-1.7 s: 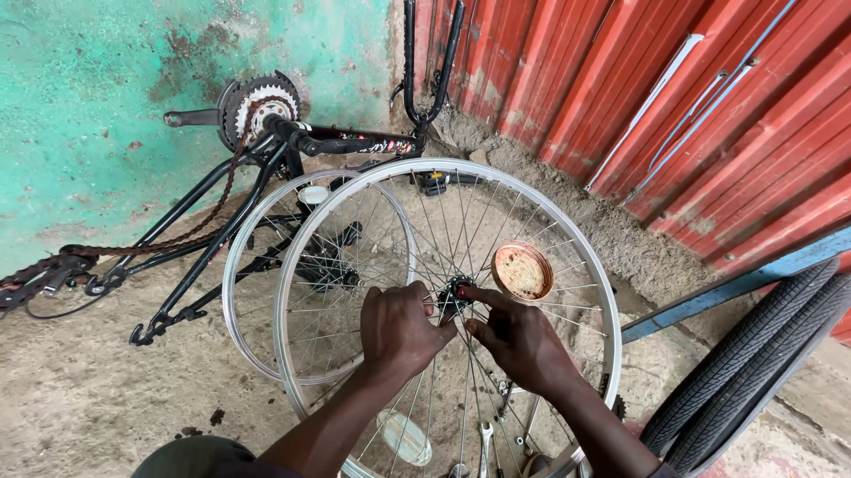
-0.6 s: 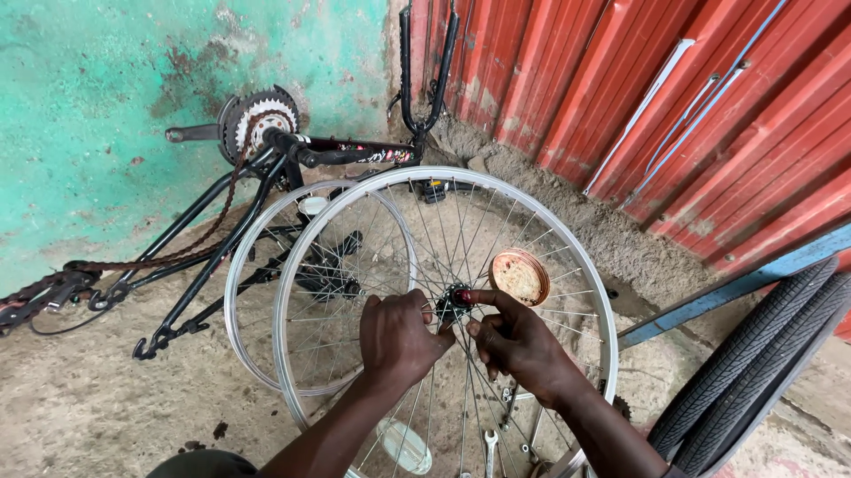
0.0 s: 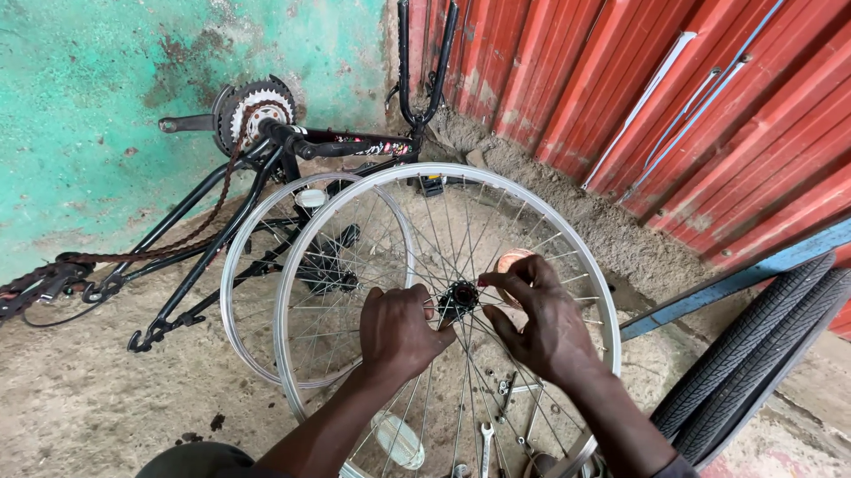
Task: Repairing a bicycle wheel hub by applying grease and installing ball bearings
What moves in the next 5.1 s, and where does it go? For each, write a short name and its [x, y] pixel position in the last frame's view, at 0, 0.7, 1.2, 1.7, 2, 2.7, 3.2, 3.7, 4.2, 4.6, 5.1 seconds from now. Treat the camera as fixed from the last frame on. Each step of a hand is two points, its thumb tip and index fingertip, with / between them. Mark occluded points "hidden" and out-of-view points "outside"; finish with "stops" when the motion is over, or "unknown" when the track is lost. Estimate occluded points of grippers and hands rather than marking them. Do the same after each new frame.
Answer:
silver spoked bicycle wheel with black hub: [452, 304] [464, 325] [465, 327] [463, 327] [462, 325] [448, 310] [450, 311] [457, 316] [442, 300] [431, 292] [422, 284]
left hand: [447, 321]/[425, 319] [449, 339]/[431, 331] [447, 342]/[430, 331] [446, 341]/[429, 331] [445, 341]/[428, 330] [445, 328]/[420, 320] [440, 332]/[423, 322] [440, 335]/[429, 328] [435, 316]/[410, 314] [426, 308]/[399, 305] [421, 300]/[394, 300]
right hand: [486, 308]/[482, 282] [473, 354]/[477, 316] [473, 369]/[482, 326] [474, 372]/[476, 318] [477, 371]/[481, 321] [457, 334]/[468, 289] [448, 338]/[473, 286] [437, 343]/[463, 282] [535, 281]/[531, 245] [585, 269]/[574, 247] [606, 257]/[600, 250]

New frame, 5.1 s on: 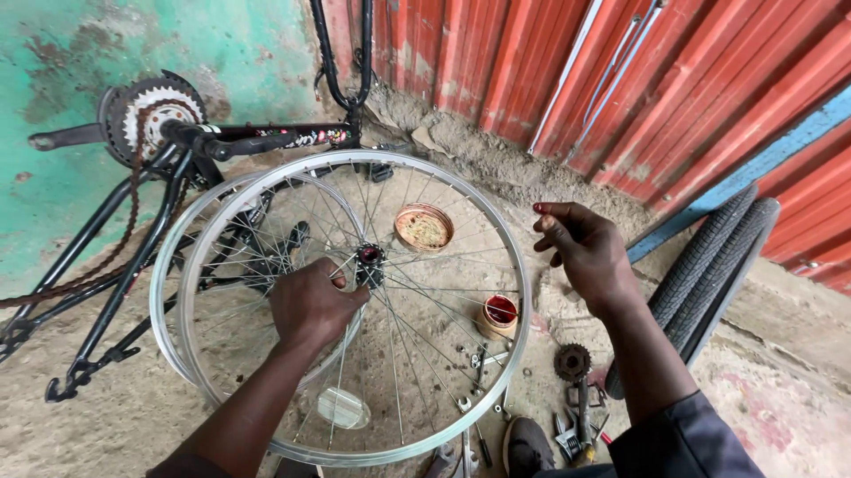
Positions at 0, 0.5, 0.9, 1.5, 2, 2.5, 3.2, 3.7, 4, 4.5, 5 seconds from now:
silver spoked bicycle wheel with black hub: [364, 275] [376, 278] [377, 280] [371, 279] [386, 285] [355, 286] [342, 297] stops
left hand: [364, 292]/[336, 296] [372, 295]/[347, 298] [374, 296]/[349, 299] [369, 297]/[343, 300] [377, 303]/[353, 304] [359, 302]/[328, 306] [336, 322]/[309, 318] stops
right hand: [543, 218]/[538, 211] [465, 263]/[471, 253] [432, 291]/[430, 266] [496, 225]/[499, 198] [429, 288]/[415, 231] [526, 311]/[528, 296] [491, 329]/[488, 321] [494, 332]/[498, 329] [491, 336]/[501, 319] [499, 355]/[496, 311] [498, 349]/[499, 313]

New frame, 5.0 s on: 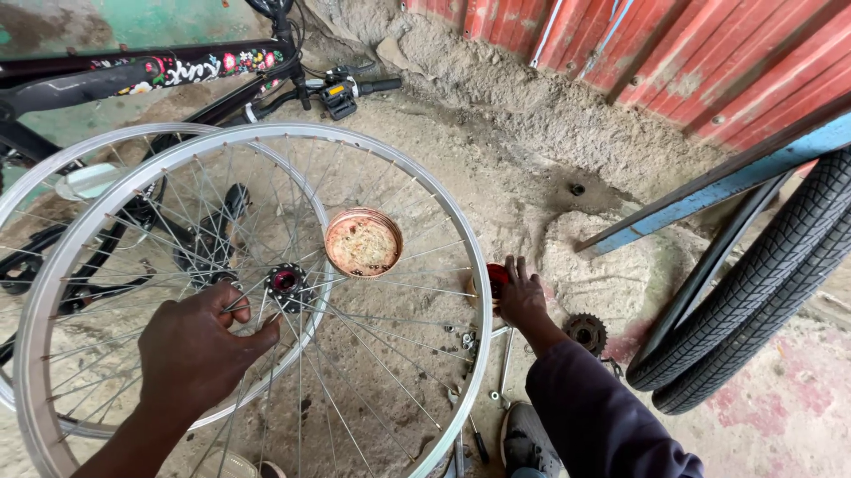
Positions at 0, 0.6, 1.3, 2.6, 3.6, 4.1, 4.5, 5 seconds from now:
silver spoked bicycle wheel with black hub: [278, 291] [284, 291] [291, 344] [334, 304] [333, 315] [325, 323] [326, 324] [322, 315]
left hand: [277, 329]/[236, 333] [290, 314]/[244, 323] [286, 380]/[239, 386] [328, 341]/[287, 335] [328, 345]/[288, 350] [326, 350]/[290, 353] [325, 356]/[290, 356] [318, 349]/[279, 351]
right hand: [495, 311]/[496, 271] [516, 255]/[531, 239] [439, 332]/[446, 243] [476, 234]/[428, 221] [402, 304]/[360, 311] [331, 369]/[332, 327] [327, 374]/[330, 341] [410, 295]/[403, 245]

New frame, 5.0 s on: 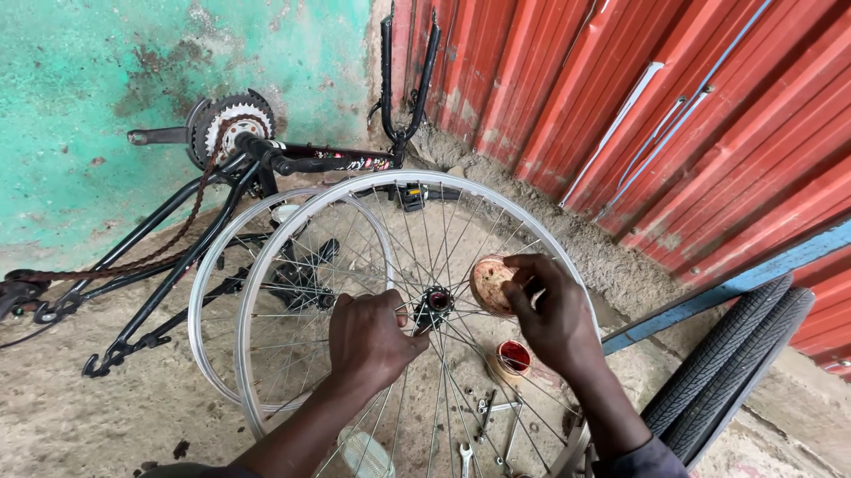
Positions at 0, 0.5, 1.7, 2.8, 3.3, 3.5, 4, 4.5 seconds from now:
silver spoked bicycle wheel with black hub: [429, 311] [430, 309] [428, 313] [414, 296] [419, 293] [425, 282] [410, 280] [407, 285]
left hand: [422, 332]/[397, 328] [423, 330]/[397, 326] [422, 327]/[402, 324] [399, 316]/[375, 309] [396, 303]/[378, 277] [428, 321]/[398, 309] [416, 310]/[392, 311] [413, 304]/[381, 316]
right hand: [501, 293]/[501, 268] [475, 316]/[489, 273] [434, 333]/[436, 305] [499, 313]/[519, 252] [492, 324]/[526, 271] [488, 322]/[527, 278] [451, 348]/[512, 292] [433, 344]/[460, 291]

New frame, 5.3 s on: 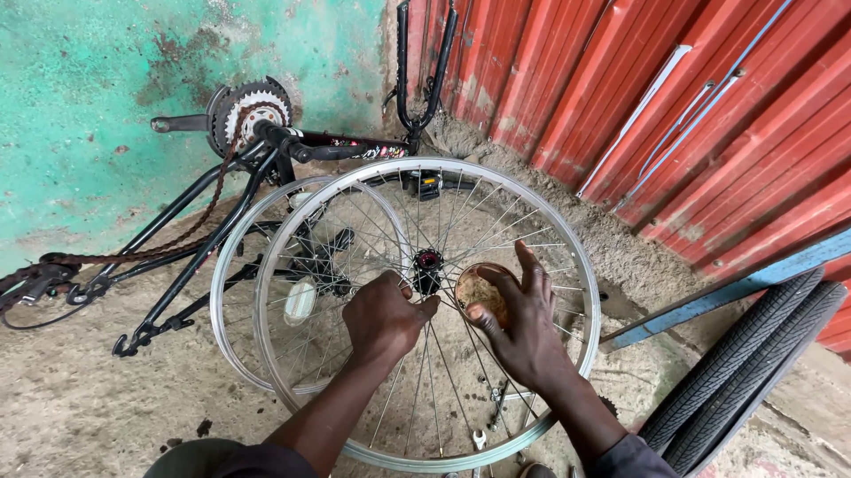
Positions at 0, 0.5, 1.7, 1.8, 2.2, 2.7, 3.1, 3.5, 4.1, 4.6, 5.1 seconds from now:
silver spoked bicycle wheel with black hub: [427, 279] [427, 279] [453, 304] [453, 304] [455, 304] [455, 304] [453, 303] [453, 301] [435, 282] [423, 271] [429, 279]
left hand: [438, 298]/[404, 306] [437, 300]/[405, 306] [450, 330]/[427, 326] [453, 330]/[428, 327] [452, 330]/[429, 327] [446, 324]/[430, 324] [450, 327]/[429, 324] [450, 327]/[427, 323] [429, 305]/[403, 304] [427, 289]/[395, 298] [428, 300]/[401, 302]
right hand: [462, 302]/[475, 269] [449, 328]/[463, 286] [449, 323]/[463, 292] [448, 325]/[463, 294] [446, 328]/[464, 297] [440, 328]/[461, 299] [447, 328]/[459, 300] [447, 328]/[462, 291] [479, 338]/[483, 310] [467, 360]/[466, 315] [476, 329]/[483, 305]

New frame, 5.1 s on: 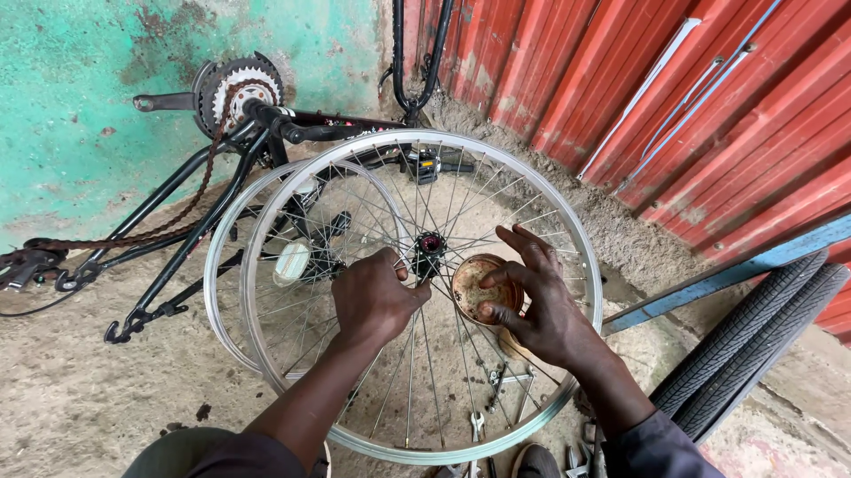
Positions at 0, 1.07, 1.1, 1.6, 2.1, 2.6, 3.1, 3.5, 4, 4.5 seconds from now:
silver spoked bicycle wheel with black hub: [425, 262] [456, 291] [456, 291] [451, 289] [436, 266] [433, 263] [460, 291] [461, 294] [458, 289] [453, 289]
round copper-colored lid holding ball bearings: [485, 289] [485, 289] [485, 289] [485, 289] [485, 289] [485, 289] [485, 289] [485, 289] [485, 289] [499, 349]
left hand: [424, 283]/[397, 285] [450, 315]/[427, 311] [450, 315]/[428, 311] [449, 312]/[426, 306] [429, 290]/[404, 288] [428, 287]/[401, 286] [448, 315]/[427, 310] [451, 319]/[429, 313] [445, 314]/[423, 307] [436, 313]/[414, 302]
right hand: [474, 312]/[481, 288] [458, 318]/[469, 282] [458, 319]/[469, 284] [447, 323]/[457, 289] [479, 347]/[485, 318] [480, 350]/[475, 303] [474, 328]/[475, 277] [469, 334]/[471, 290] [508, 290]/[500, 257] [506, 316]/[500, 261]

